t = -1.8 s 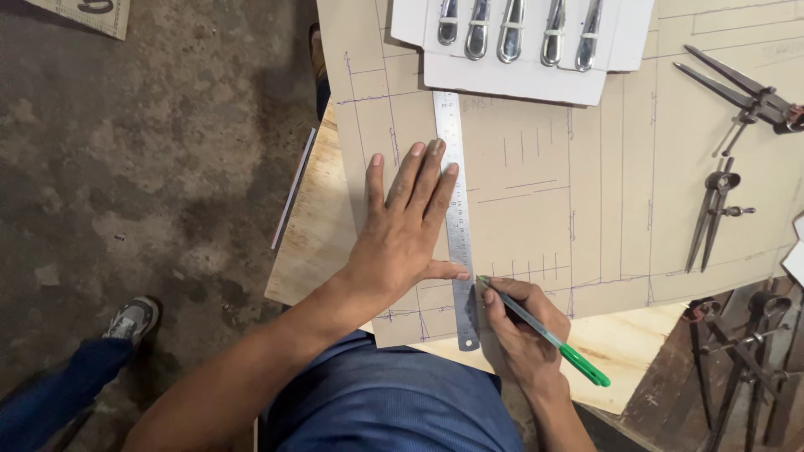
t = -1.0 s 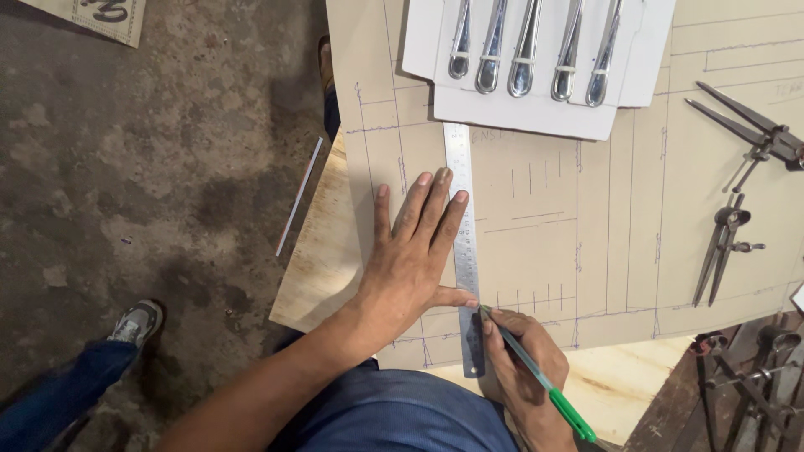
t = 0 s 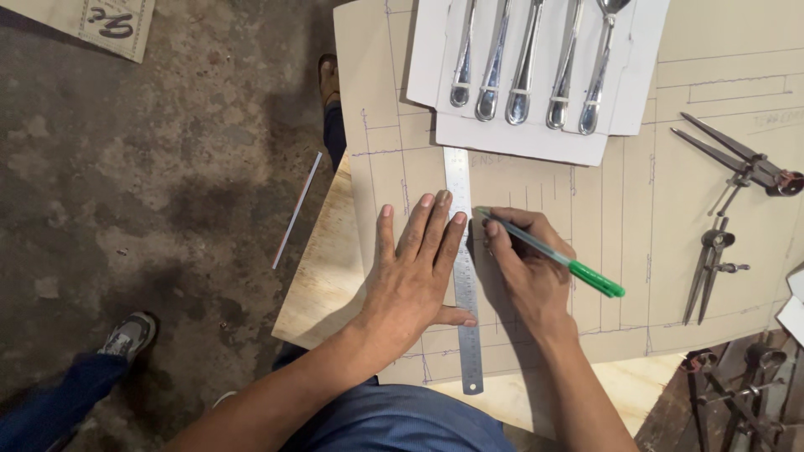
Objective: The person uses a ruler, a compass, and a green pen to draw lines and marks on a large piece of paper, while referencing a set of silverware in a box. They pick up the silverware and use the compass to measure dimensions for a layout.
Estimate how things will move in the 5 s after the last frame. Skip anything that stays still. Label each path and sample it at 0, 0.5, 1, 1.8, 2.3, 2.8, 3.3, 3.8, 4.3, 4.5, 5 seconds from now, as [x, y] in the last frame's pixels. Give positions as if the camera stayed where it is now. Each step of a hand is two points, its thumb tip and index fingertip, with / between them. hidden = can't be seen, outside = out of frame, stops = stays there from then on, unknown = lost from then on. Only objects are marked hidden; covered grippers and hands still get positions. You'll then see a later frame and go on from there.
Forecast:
steel ruler: [462, 256] [445, 218] [442, 242] [494, 333] [526, 357] [516, 327] [522, 270] [503, 302] [497, 323] [499, 335] outside
green pen: [555, 255] [540, 252] [542, 238] [556, 391] [566, 386] [557, 399] [556, 395] [570, 264] [576, 257] [564, 256] [572, 422]
left hand: [473, 327]/[457, 214] [474, 325]/[456, 211] [473, 327]/[457, 214] [474, 327]/[459, 212] [483, 325]/[463, 210] [487, 326]/[465, 211] [489, 324]/[473, 210] [487, 327]/[471, 211] [484, 330]/[468, 212] [487, 328]/[471, 214] [485, 336]/[470, 217]
right hand: [493, 230]/[498, 216] [484, 220]/[490, 209] [488, 218]/[490, 203] [498, 349]/[501, 333] [509, 341]/[518, 332] [501, 347]/[510, 338] [502, 343]/[512, 336] [506, 229]/[512, 216] [504, 220]/[507, 205] [500, 230]/[502, 213] [514, 351]/[519, 334]

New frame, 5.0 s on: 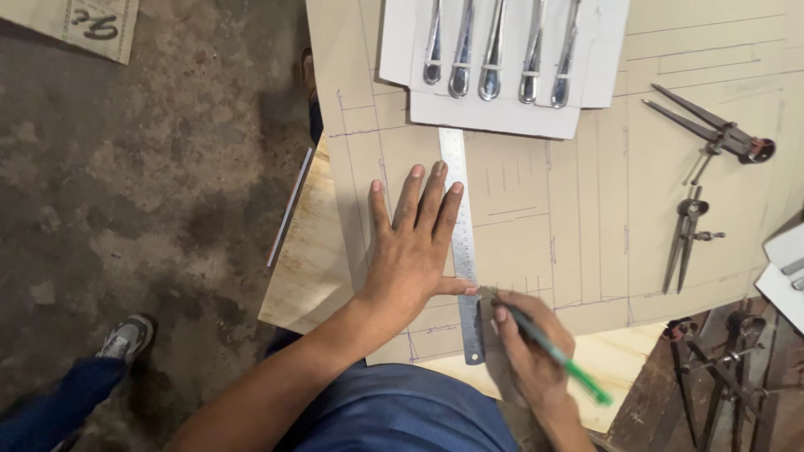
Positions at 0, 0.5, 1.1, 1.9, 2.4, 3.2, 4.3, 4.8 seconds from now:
steel ruler: [461, 235] [596, 235] [656, 264] stops
green pen: [553, 350] [550, 337] [559, 340] [574, 344] stops
white box of silverware: [500, 31] [500, 31] [500, 31] [491, 47] [451, 163] [438, 171] stops
small metal spring compass: [686, 235] [686, 235] [686, 235] [686, 235] [686, 235] [729, 241] [457, 210] [457, 209]
large brown layout paper: [562, 163] [562, 163] [527, 125] [576, 161] stops
left hand: [473, 294]/[452, 179] [378, 204]/[337, 141] [309, 13]/outside [431, 147]/[443, 126] [405, 292]/[431, 269] [412, 299]/[415, 274] [458, 227]/[449, 234] [457, 227]/[451, 232]
right hand: [501, 304]/[504, 287] [551, 297]/[555, 269] [525, 262]/[517, 238] [478, 303]/[469, 287] [481, 342]/[481, 336] [729, 263]/[739, 251] [482, 219]/[485, 197] [484, 220]/[487, 196]

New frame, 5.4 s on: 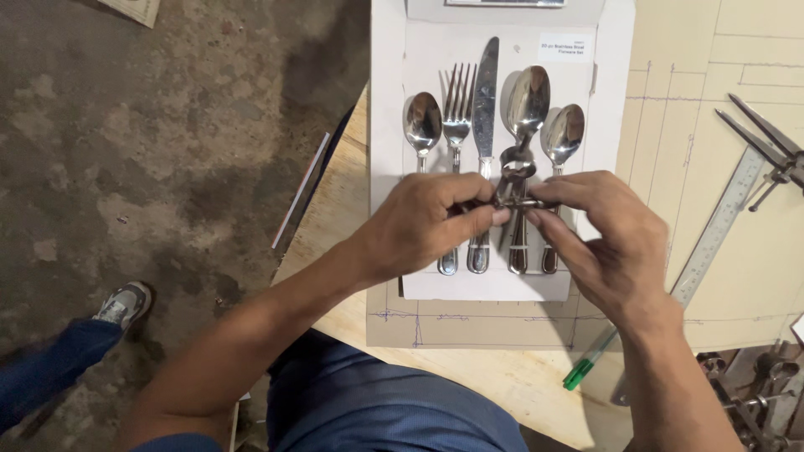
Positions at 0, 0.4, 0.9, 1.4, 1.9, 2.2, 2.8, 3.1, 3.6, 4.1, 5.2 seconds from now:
small metal spring compass: [510, 196] [499, 171] [488, 176] [477, 183] [479, 181] [477, 194] [474, 199] [473, 193] [475, 193] [469, 275] [484, 173]
left hand: [496, 219]/[489, 226] [484, 187]/[483, 244] [486, 198]/[493, 226] [487, 208]/[475, 213] [484, 214]/[478, 215] [482, 217]/[475, 220] [480, 216]/[471, 223] [481, 217]/[473, 224] [481, 220]/[466, 223] [473, 309]/[485, 290] [482, 218]/[460, 212]
right hand: [530, 213]/[541, 189] [563, 236]/[586, 175] [521, 203]/[524, 177] [516, 205]/[517, 180] [513, 208]/[512, 181] [513, 213]/[508, 183] [508, 218]/[509, 185] [506, 216]/[506, 182] [512, 222]/[516, 187] [497, 331]/[494, 301] [487, 314]/[492, 277]

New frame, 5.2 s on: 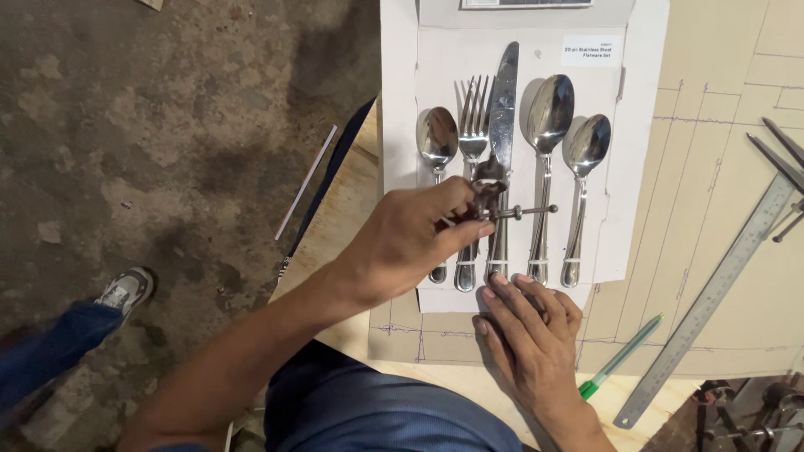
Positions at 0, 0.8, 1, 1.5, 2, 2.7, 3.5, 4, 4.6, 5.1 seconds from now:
small metal spring compass: [486, 207] [489, 206] [491, 212] [492, 214] [490, 215] [496, 216] [490, 336] [482, 324] [501, 199] [494, 194]
left hand: [483, 232]/[461, 224] [488, 230]/[473, 226] [487, 232]/[474, 225] [486, 236]/[474, 229] [485, 240]/[481, 223] [491, 239]/[477, 232] [467, 304]/[468, 244] [461, 280]/[466, 227] [481, 233]/[484, 217] [483, 225]/[472, 229]
right hand: [482, 323]/[489, 287] [481, 323]/[485, 290] [482, 325]/[485, 292] [583, 278]/[588, 249] [526, 233]/[525, 202] [517, 238]/[520, 212] [487, 373]/[485, 354] [475, 359]/[474, 332] [502, 182]/[501, 137] [490, 186]/[484, 150]

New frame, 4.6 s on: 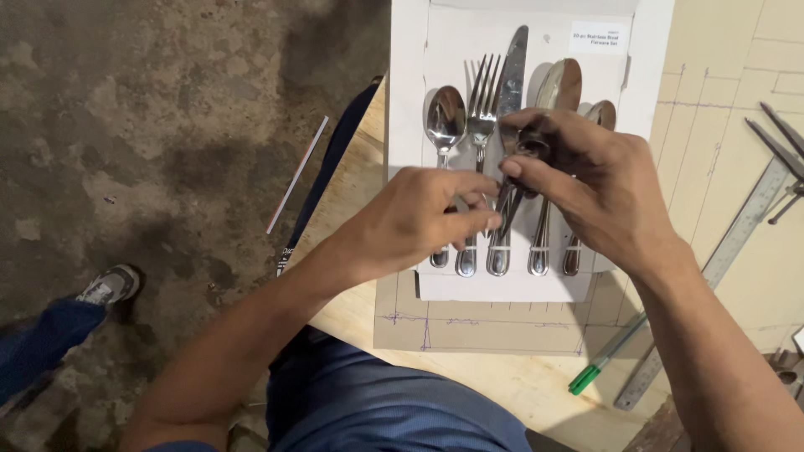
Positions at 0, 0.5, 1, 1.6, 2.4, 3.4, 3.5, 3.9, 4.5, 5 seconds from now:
small metal spring compass: [514, 186] [507, 180] [502, 183] [503, 193] [506, 196] [521, 304] [501, 326] [493, 341] [522, 221] [497, 190]
left hand: [494, 219]/[495, 205] [495, 212]/[483, 217] [500, 216]/[486, 212] [494, 220]/[470, 225] [497, 219]/[481, 223] [508, 293]/[510, 272] [493, 316]/[506, 294] [491, 325]/[500, 309] [490, 253]/[485, 239] [491, 216]/[488, 199]
right hand: [516, 168]/[514, 124] [504, 172]/[497, 137] [500, 172]/[494, 138] [539, 217]/[535, 182] [534, 222]/[532, 190] [534, 313]/[542, 271] [513, 336]/[523, 312] [497, 359]/[504, 337] [546, 231]/[558, 192] [512, 187]/[513, 160]

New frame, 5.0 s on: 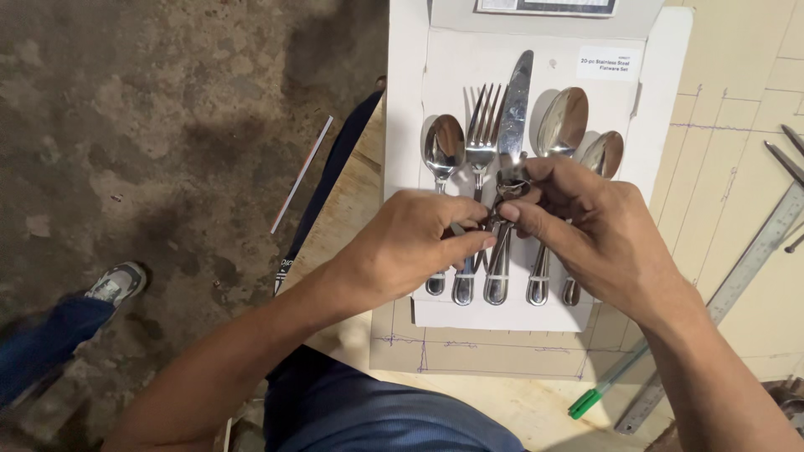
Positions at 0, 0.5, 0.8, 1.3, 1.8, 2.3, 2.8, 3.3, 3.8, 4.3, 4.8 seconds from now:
white box of silverware: [520, 169] [520, 169] [520, 169] [520, 169] [520, 169] [520, 169] [520, 169] [520, 169] [520, 169] [520, 169] [554, 170]
small metal spring compass: [499, 213] [500, 208] [499, 211] [501, 209] [502, 207] [501, 211] [503, 207] [516, 249] [521, 348] [497, 343] [534, 220]
left hand: [492, 242]/[490, 222] [493, 234]/[492, 226] [494, 239]/[487, 228] [496, 234]/[479, 230] [496, 229]/[483, 230] [489, 233]/[485, 227] [492, 232]/[477, 234] [490, 266]/[488, 252] [478, 309]/[479, 243] [475, 298]/[477, 236] [425, 277]/[461, 220]
right hand: [515, 212]/[517, 182] [516, 208]/[524, 173] [514, 210]/[520, 182] [515, 205]/[522, 178] [517, 205]/[524, 179] [536, 242]/[530, 208] [538, 236]/[533, 204] [529, 287]/[533, 235] [525, 378]/[538, 385] [496, 381]/[501, 366] [548, 198]/[562, 164]

